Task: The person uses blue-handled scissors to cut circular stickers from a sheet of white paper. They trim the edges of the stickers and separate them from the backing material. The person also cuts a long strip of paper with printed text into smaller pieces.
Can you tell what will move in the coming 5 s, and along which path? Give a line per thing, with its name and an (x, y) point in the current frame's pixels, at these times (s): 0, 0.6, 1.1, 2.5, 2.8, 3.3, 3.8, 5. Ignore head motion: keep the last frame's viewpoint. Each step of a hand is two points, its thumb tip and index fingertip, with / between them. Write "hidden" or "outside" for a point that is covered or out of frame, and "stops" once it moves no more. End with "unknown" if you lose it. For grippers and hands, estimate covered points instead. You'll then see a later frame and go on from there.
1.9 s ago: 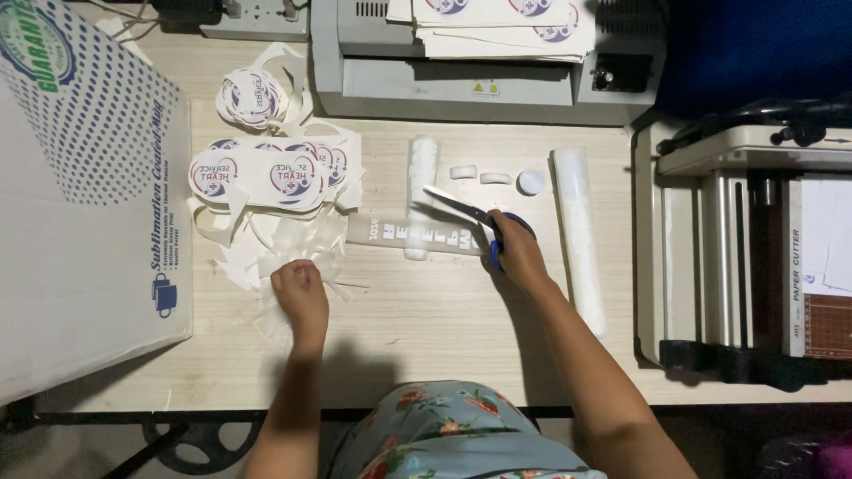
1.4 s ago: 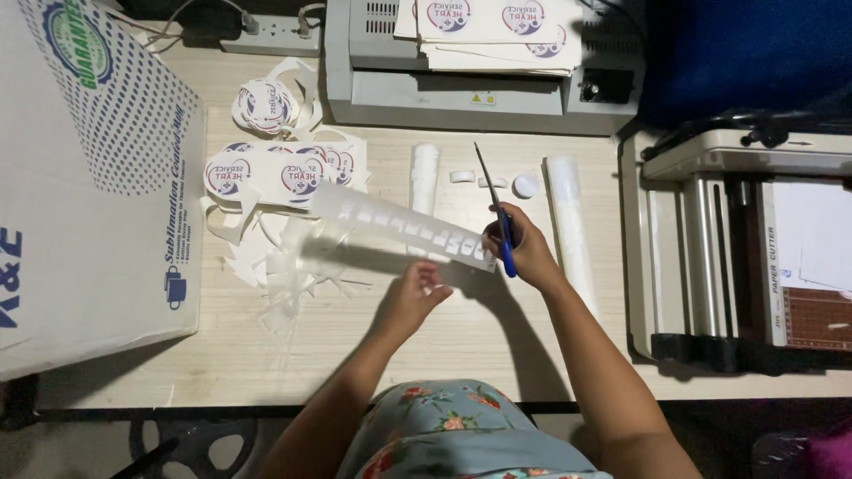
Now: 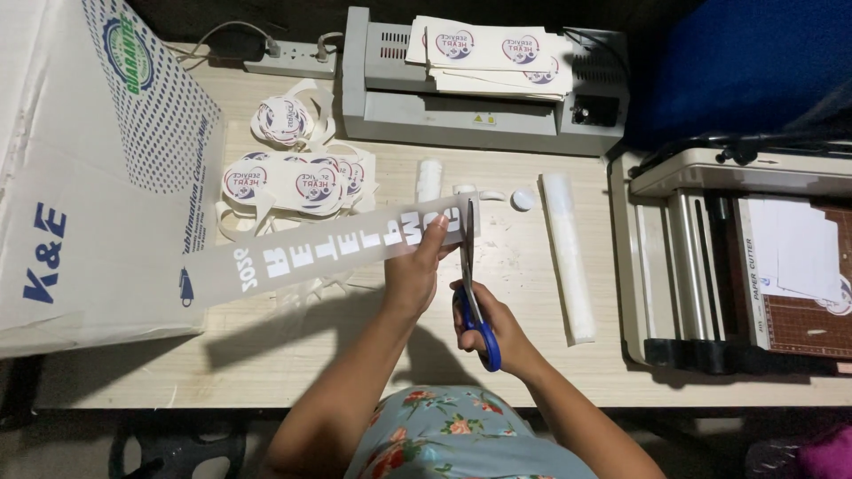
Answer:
blue-handled scissors: (470, 290) (473, 287) (460, 299) (535, 247) (530, 241) (516, 230) (472, 289) (537, 227)
long translucent strip with white lettering: (339, 249) (349, 243) (351, 221) (409, 255) stops
small lettered film piece: hidden hidden hidden (503, 243) (498, 255) (457, 249) (448, 233) (487, 261)
left hand: (440, 220)/(444, 214) (450, 229)/(450, 226) (431, 221)/(424, 211) (463, 250)/(466, 250) (488, 269)/(498, 288) (470, 247)/(471, 250) (457, 233)/(463, 228) (483, 272)/(485, 268)
right hand: (469, 347)/(449, 287) (465, 326)/(455, 286) (468, 341)/(447, 307) (507, 254)/(523, 240) (505, 252)/(523, 237) (483, 260)/(495, 228) (458, 355)/(455, 288) (498, 258)/(514, 220)

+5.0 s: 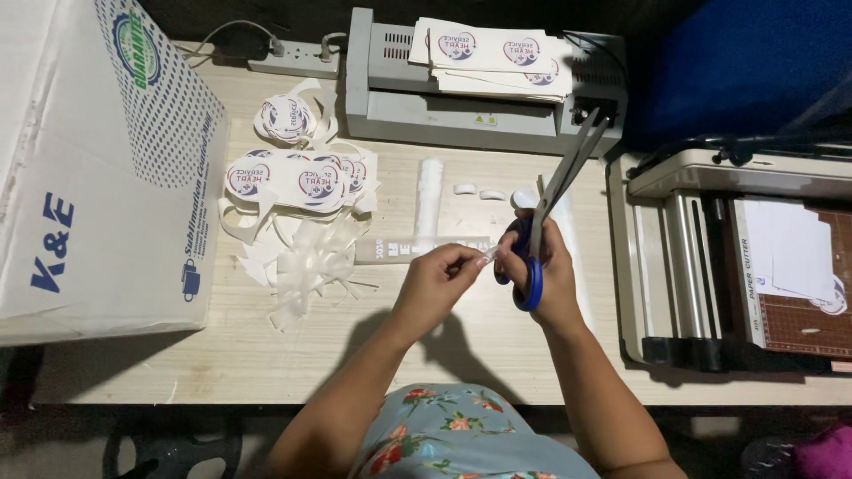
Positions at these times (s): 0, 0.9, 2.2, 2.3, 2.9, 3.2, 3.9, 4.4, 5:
blue-handled scissors: (538, 220) (503, 252) (459, 294) (459, 294) (461, 290) (460, 290) (513, 220) (478, 288) (474, 283)
small lettered film piece: (487, 254) (470, 235) (452, 225) (452, 225) (455, 231) (453, 231) (462, 251) (447, 230) (445, 230)
left hand: (483, 265)/(485, 261) (465, 234)/(469, 237) (448, 222)/(452, 226) (449, 222)/(453, 226) (452, 231)/(454, 236) (448, 231)/(449, 234) (469, 261)/(467, 256) (448, 227)/(446, 232) (449, 226)/(450, 229)
right hand: (499, 250)/(514, 213) (477, 283)/(486, 246) (452, 348)/(439, 302) (447, 344)/(439, 304) (447, 338)/(442, 300) (445, 336)/(443, 303) (480, 249)/(492, 211) (477, 344)/(457, 279) (466, 335)/(457, 285)

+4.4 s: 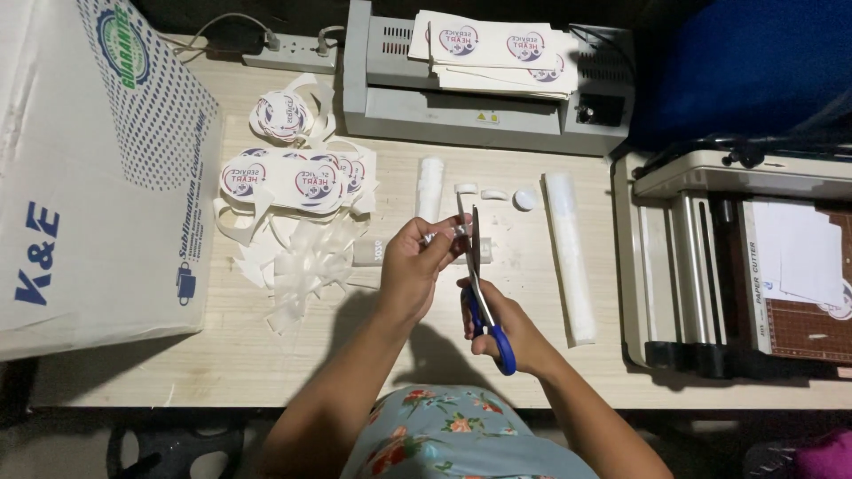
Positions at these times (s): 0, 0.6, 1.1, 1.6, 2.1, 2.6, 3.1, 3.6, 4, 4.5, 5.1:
blue-handled scissors: (478, 293) (475, 287) (473, 287) (529, 242) (515, 235) (517, 235) (516, 234) (516, 236) (498, 229) (460, 231) (490, 230)
long translucent strip with white lettering: (378, 251) (378, 251) (378, 251) (378, 251) (378, 251) (378, 251) (378, 251) (378, 251) (378, 251) (400, 224) (424, 206)
small lettered film piece: (447, 233) (445, 233) (448, 232) (439, 237) (481, 198) hidden hidden hidden hidden hidden hidden
left hand: (448, 230)/(446, 235) (450, 229)/(450, 232) (449, 229)/(450, 231) (435, 232)/(443, 227) (481, 206)/(485, 204) (498, 197)/(496, 193) (495, 203)/(498, 190) (481, 219)/(479, 204) (467, 306)/(463, 286) (429, 289)/(421, 273) (432, 232)/(436, 232)
right hand: (476, 351)/(457, 282) (465, 341)/(457, 287) (455, 330)/(457, 290) (506, 255)/(524, 242) (509, 253)/(531, 233) (501, 250)/(531, 229) (498, 249)/(530, 227) (499, 249)/(528, 228) (494, 248)/(512, 221) (470, 253)/(463, 223) (467, 256)/(479, 228)

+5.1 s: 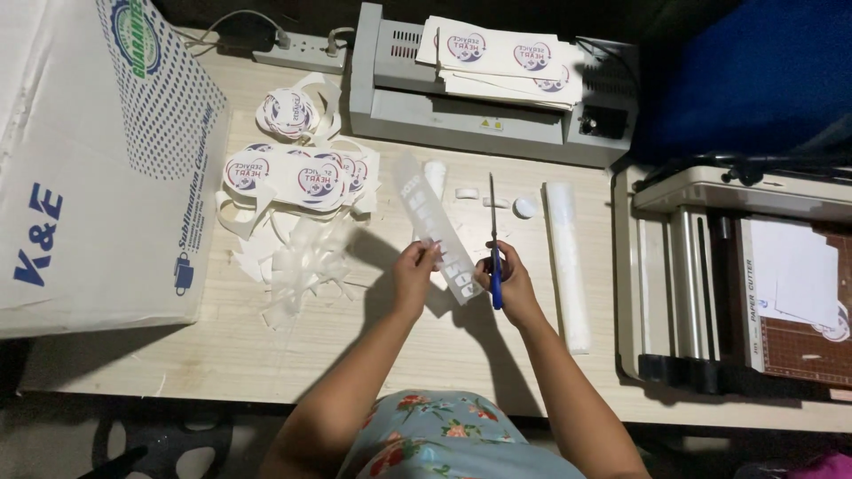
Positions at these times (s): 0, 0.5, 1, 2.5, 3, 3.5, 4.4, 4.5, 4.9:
blue-handled scissors: (495, 247) (498, 246) (527, 214) (464, 287) (462, 291) (455, 287) (461, 282) (462, 272) (532, 217)
long translucent strip with white lettering: (437, 230) (431, 218) (438, 275) (358, 236) (359, 238) (352, 240) (300, 255) (324, 248) (387, 226)
left hand: (437, 247)/(441, 247) (385, 253)/(355, 229) (447, 249)/(447, 259) (446, 222)/(447, 214) (444, 223)/(448, 216) (439, 227)/(442, 223) (368, 232)/(357, 228) (400, 232)/(387, 231) (467, 231)/(457, 218)
right hand: (471, 273)/(484, 245) (473, 270)/(488, 242) (497, 242)/(518, 211) (465, 346)/(444, 277) (452, 339)/(443, 291) (442, 327)/(437, 292) (446, 311)/(449, 288) (447, 302)/(447, 275) (493, 245)/(512, 208)

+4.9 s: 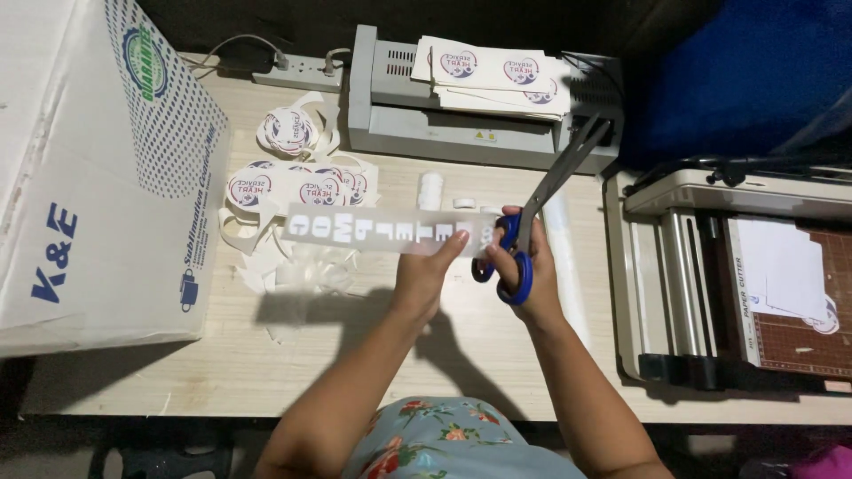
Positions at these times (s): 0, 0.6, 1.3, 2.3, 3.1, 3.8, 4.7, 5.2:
blue-handled scissors: (526, 220) (484, 294) (478, 298) (502, 248) (520, 249) (508, 249) (469, 289) (463, 292)
long translucent strip with white lettering: (389, 232) (400, 234) (384, 253) (382, 247) (404, 257) (386, 269) stops
small film piece printed 2026: hidden hidden (489, 223) hidden (479, 266) (466, 258) (447, 236) (444, 236)
left hand: (465, 236)/(455, 224) (468, 224)/(469, 215) (462, 226)/(467, 224) (448, 241)/(442, 239) (450, 266)/(453, 270) (471, 260)/(473, 256) (455, 238)/(461, 237) (451, 239)/(457, 237)
right hand: (490, 247)/(507, 212) (486, 368)/(460, 290) (458, 350)/(459, 304) (467, 272)/(481, 243) (494, 259)/(508, 242) (485, 261)/(489, 247) (452, 328)/(454, 292) (446, 326)/(450, 296)

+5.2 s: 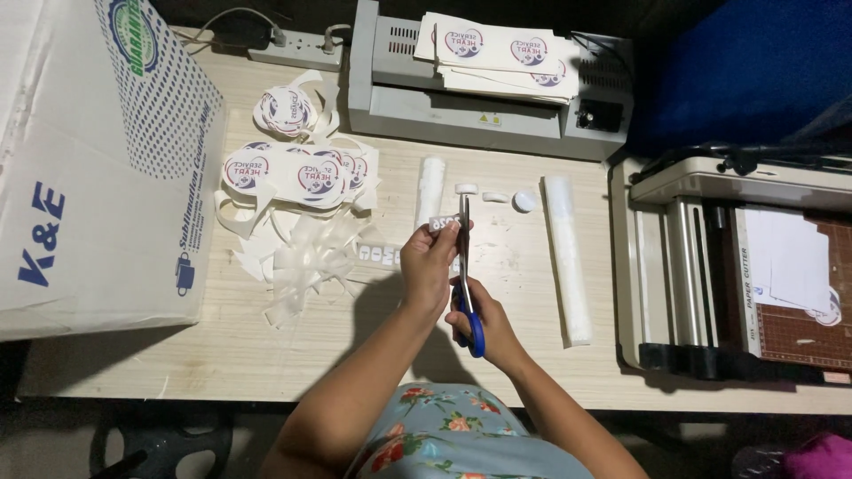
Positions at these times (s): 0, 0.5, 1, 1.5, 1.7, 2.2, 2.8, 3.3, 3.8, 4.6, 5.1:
blue-handled scissors: (463, 279) (445, 285) (503, 221) (511, 224) (503, 230) (451, 277) (449, 278) (436, 288) (505, 253) stops
small film piece printed 2026: (445, 222) (408, 221) (467, 257) (467, 243) (453, 240) (429, 223) (426, 222) (406, 226) (387, 230) (446, 200) (466, 186)
left hand: (451, 225)/(458, 223) (418, 224)/(418, 220) (464, 269)/(461, 271) (467, 250)/(459, 243) (459, 240)/(460, 246) (438, 222)/(442, 223) (434, 222)/(435, 228) (415, 226)/(417, 226) (390, 229)/(382, 228) (443, 199)/(451, 198) (464, 185)/(466, 185)
right hand: (445, 314)/(450, 284) (435, 318)/(432, 292) (472, 250)/(487, 210) (481, 239)/(491, 220) (475, 247)/(486, 225) (443, 325)/(436, 281) (436, 318)/(435, 286) (423, 322)/(425, 295) (485, 271)/(493, 263) (507, 276)/(521, 247) (505, 274)/(518, 246)

